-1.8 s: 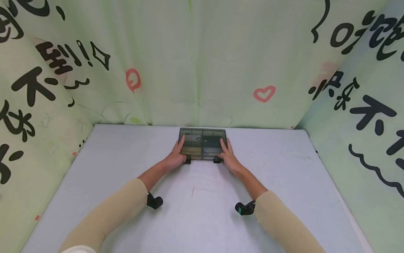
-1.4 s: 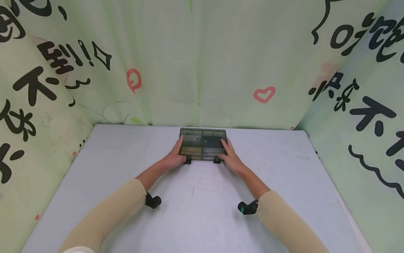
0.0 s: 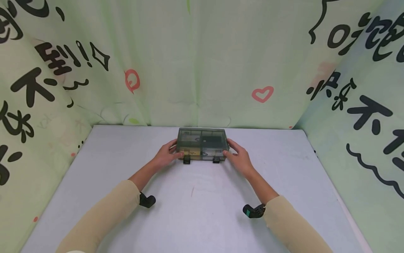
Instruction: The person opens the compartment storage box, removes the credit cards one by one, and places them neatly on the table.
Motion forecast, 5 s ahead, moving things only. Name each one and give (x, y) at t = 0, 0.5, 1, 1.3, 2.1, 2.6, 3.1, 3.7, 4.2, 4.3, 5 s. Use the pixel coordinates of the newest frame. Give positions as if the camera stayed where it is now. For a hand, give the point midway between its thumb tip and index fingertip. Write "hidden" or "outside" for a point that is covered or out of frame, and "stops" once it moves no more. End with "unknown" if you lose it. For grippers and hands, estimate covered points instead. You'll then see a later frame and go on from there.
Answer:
right hand: (230, 144) (233, 136) (233, 127) (232, 123) unknown

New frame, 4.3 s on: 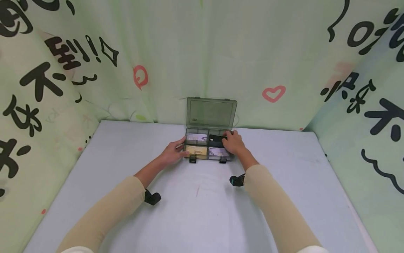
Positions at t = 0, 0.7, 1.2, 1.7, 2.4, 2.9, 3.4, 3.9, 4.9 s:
black credit card: (218, 138) (220, 138) (220, 137) (224, 136) (240, 144) (249, 150) (248, 156) stops
right hand: (228, 136) (231, 137) (232, 137) (237, 134) (252, 141) (261, 147) (259, 152) (256, 154) (250, 149)

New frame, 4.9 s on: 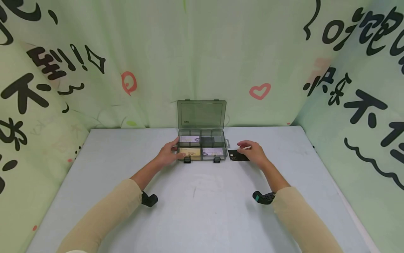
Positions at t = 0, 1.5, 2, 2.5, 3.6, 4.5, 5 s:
pale lavender credit card: (213, 152) (213, 152) (212, 152) (213, 151) (218, 145) (245, 138) (239, 140)
right hand: (242, 146) (225, 149) (222, 150) (224, 149) (222, 137) (258, 137) (252, 140)

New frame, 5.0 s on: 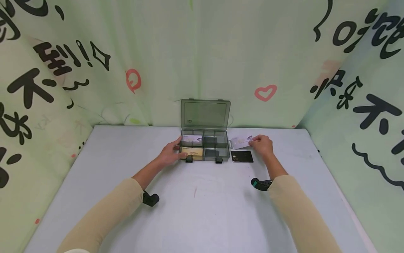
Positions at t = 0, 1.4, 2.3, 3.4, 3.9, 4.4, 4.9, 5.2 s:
right hand: (256, 142) (249, 148) (250, 148) (231, 141) (217, 147) (205, 149) stops

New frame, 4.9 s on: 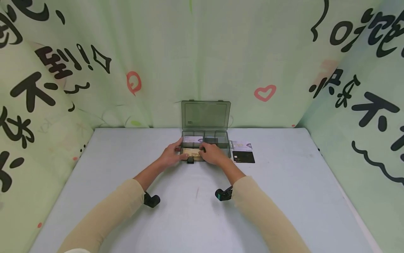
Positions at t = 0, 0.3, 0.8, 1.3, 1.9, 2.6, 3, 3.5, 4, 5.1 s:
yellow credit card: (193, 153) (193, 152) (192, 152) (195, 145) (208, 143) (221, 145) (231, 146) (244, 149) (261, 153) (265, 159)
right hand: (204, 150) (205, 149) (206, 151) (209, 144) (220, 141) (233, 142) (243, 141) (257, 144) (273, 148) (271, 158)

